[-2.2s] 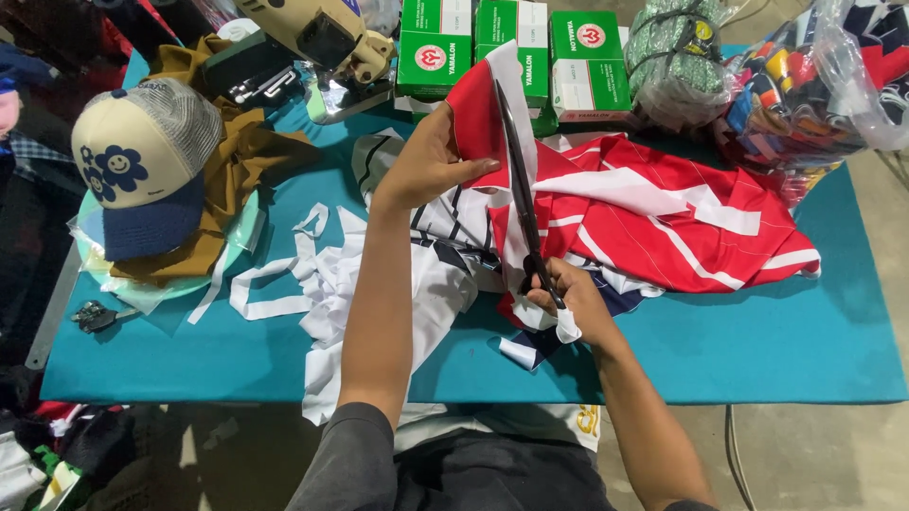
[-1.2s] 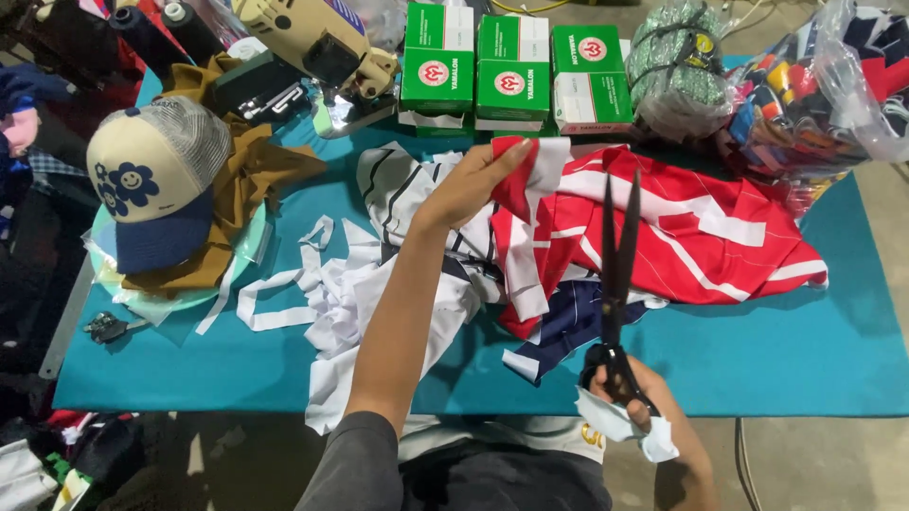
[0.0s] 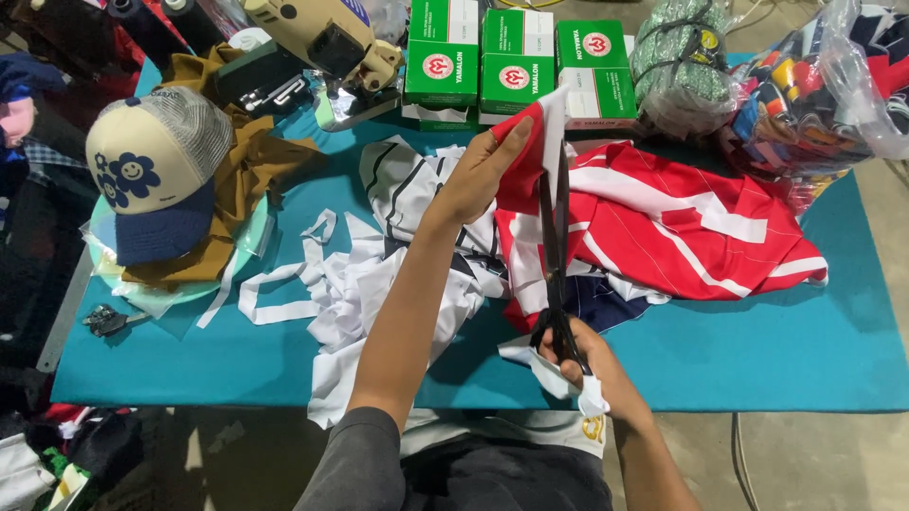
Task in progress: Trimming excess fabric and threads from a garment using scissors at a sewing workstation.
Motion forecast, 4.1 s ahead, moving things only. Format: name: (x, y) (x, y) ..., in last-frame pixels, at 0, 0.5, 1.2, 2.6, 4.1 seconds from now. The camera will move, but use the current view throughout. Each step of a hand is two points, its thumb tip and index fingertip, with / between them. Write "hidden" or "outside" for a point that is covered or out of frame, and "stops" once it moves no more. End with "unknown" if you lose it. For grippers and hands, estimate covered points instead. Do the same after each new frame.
large black scissors: (555, 277) (552, 251) (553, 241) (548, 241) (640, 291)
red garment fabric with white trim: (528, 163) (532, 169) (526, 168) (523, 166) (523, 135)
left hand: (527, 125)/(552, 134) (543, 156)/(548, 155) (521, 132)/(539, 141) (512, 127)/(529, 142) (501, 120)/(504, 129)
right hand: (562, 365)/(543, 347) (542, 337)/(535, 309) (542, 330)/(540, 304) (532, 318)/(539, 304) (660, 392)/(613, 360)

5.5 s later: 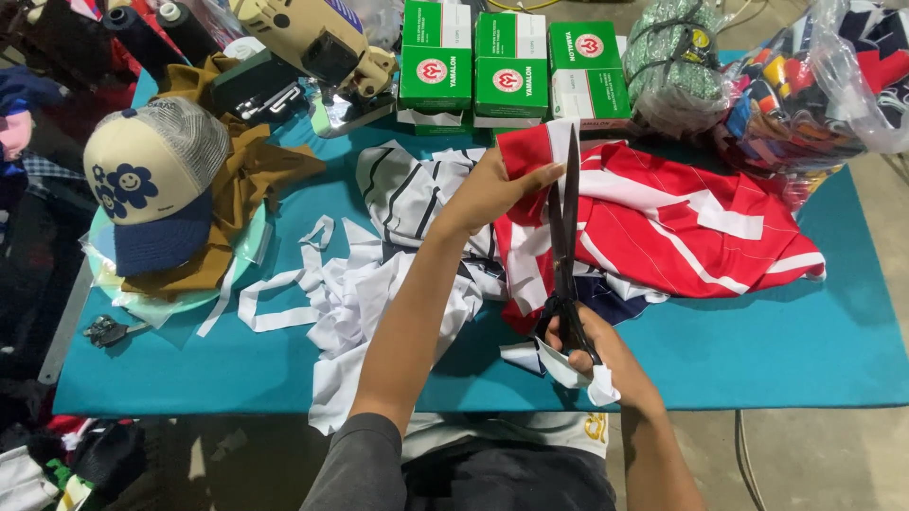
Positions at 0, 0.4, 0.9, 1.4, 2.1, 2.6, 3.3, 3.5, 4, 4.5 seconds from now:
large black scissors: (564, 264) (559, 251) (561, 240) (551, 238) (550, 238) (550, 240) (554, 241) stops
red garment fabric with white trim: (534, 159) (533, 157) (536, 153) (528, 162) (528, 165) (530, 168) (532, 170) (532, 171) (542, 178) (535, 179)
left hand: (563, 174)/(555, 158) (525, 166)/(529, 165) (557, 174)/(546, 143) (515, 121)/(536, 138) (503, 131)/(527, 147) (509, 133)/(531, 150) (510, 134)/(532, 150) (514, 132)/(540, 149) (534, 154)/(544, 165) (526, 145)/(540, 159)
right hand: (562, 360)/(544, 326) (562, 339)/(541, 312) (553, 328)/(542, 298) (540, 338)/(537, 308) (532, 318)/(539, 305) (534, 315)/(540, 306) (539, 317)/(546, 309) stops

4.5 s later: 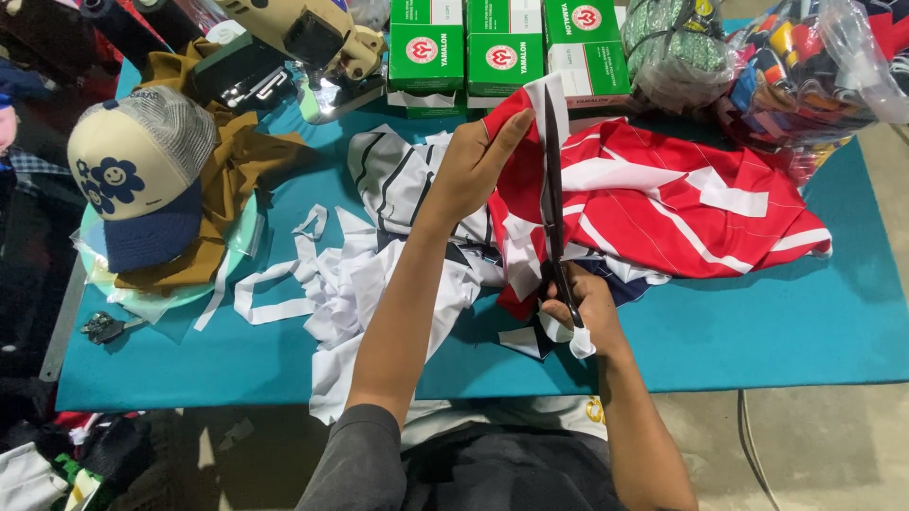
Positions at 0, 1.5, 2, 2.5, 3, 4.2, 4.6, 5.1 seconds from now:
large black scissors: (554, 229) (574, 303) (556, 281) (534, 240) (530, 216) (523, 217) stops
red garment fabric with white trim: (527, 163) (491, 172) (508, 151) (489, 131) (489, 142) (481, 147) stops
left hand: (516, 128)/(532, 142) (503, 128)/(505, 132) (509, 128)/(519, 109) (503, 136)/(501, 99) (498, 111)/(497, 94) (469, 89)/(470, 131) (460, 88)/(452, 142) (464, 89)/(459, 139)
right hand: (536, 308)/(548, 300) (601, 395)/(567, 380) (577, 366)/(554, 356) (534, 327)/(525, 303) (531, 302)/(522, 281) (534, 303)/(526, 286) (523, 298)/(530, 296) (526, 299)/(532, 299)

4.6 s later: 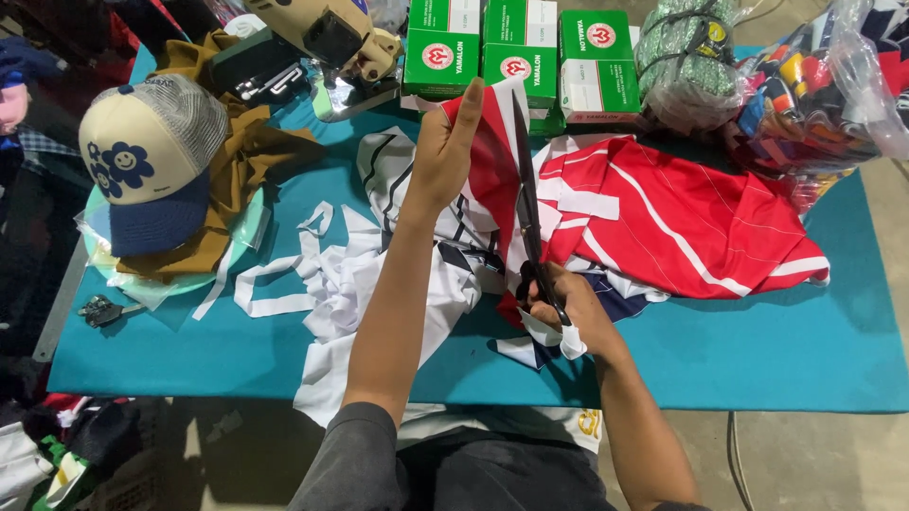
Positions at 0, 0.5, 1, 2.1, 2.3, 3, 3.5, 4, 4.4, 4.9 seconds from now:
large black scissors: (530, 229) (530, 229) (531, 229) (532, 228) (532, 228) (533, 227) (597, 281) (632, 270) (590, 289) (568, 300)
red garment fabric with white trim: (496, 156) (496, 158) (503, 161) (498, 166) (496, 165) (501, 166) (475, 147) (432, 80) (516, 191) (504, 171)
left hand: (480, 94)/(468, 147) (483, 96)/(474, 144) (491, 102)/(481, 150) (489, 112)/(485, 149) (487, 112)/(493, 139) (494, 113)/(487, 153) (424, 74)/(432, 124) (462, 0)/(465, 19) (521, 144)/(512, 147) (498, 118)/(494, 136)
right hand: (526, 305)/(532, 304) (529, 306)/(534, 307) (531, 311)/(529, 308) (527, 302)/(537, 303) (527, 304)/(539, 301) (526, 297)/(538, 299) (620, 357)/(592, 355) (643, 361)/(605, 354) (608, 390)/(579, 367) (583, 382)/(564, 374)

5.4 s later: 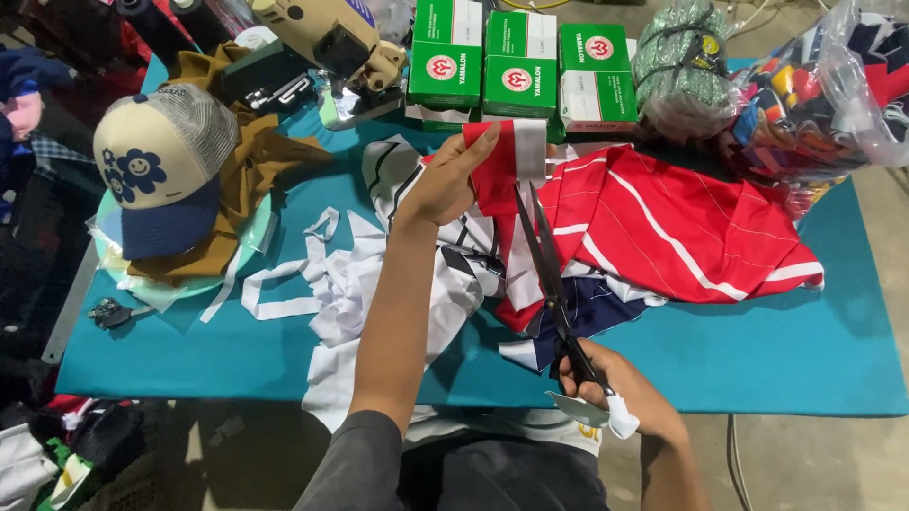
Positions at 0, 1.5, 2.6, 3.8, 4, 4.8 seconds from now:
large black scissors: (555, 302) (542, 241) stops
red garment fabric with white trim: (500, 173) (507, 154) (511, 176) (512, 180) (512, 182) (513, 192)
left hand: (493, 133)/(506, 139) (510, 169)/(503, 139) (516, 148)/(520, 123) (504, 131)/(520, 126) (508, 134)/(518, 123) (534, 168)/(528, 133)
right hand: (575, 384)/(562, 377) (530, 339)/(536, 303) (532, 331)/(531, 300) (521, 310)/(536, 301) (520, 319)/(534, 303) (529, 334)/(526, 303)

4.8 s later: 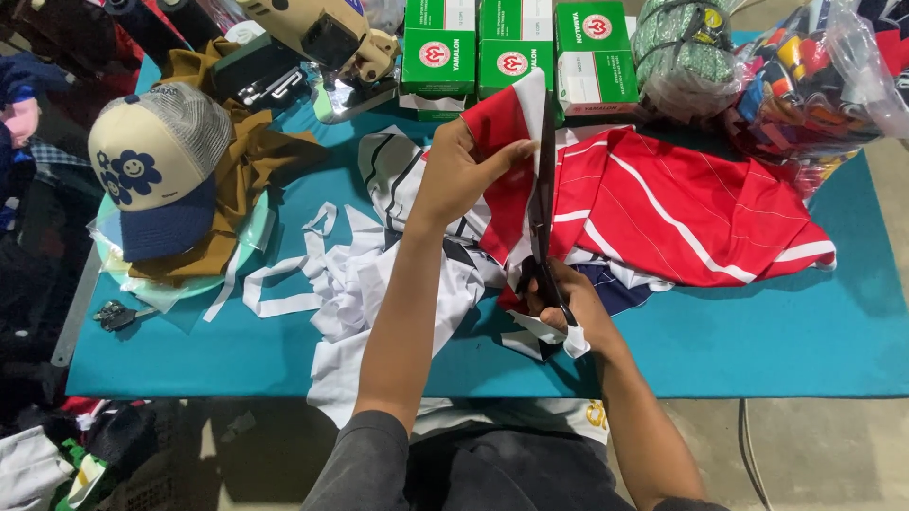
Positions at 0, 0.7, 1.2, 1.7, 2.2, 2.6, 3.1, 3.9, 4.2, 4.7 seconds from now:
red garment fabric with white trim: (510, 177) (504, 172) (490, 174) (489, 175) (499, 176) stops
left hand: (530, 152)/(523, 116) (499, 123)/(508, 124) (485, 117)/(491, 136) (480, 117)/(487, 121) (509, 137)/(504, 133) (504, 137)/(508, 124) (509, 135)/(506, 117) (503, 132)/(499, 118) stops

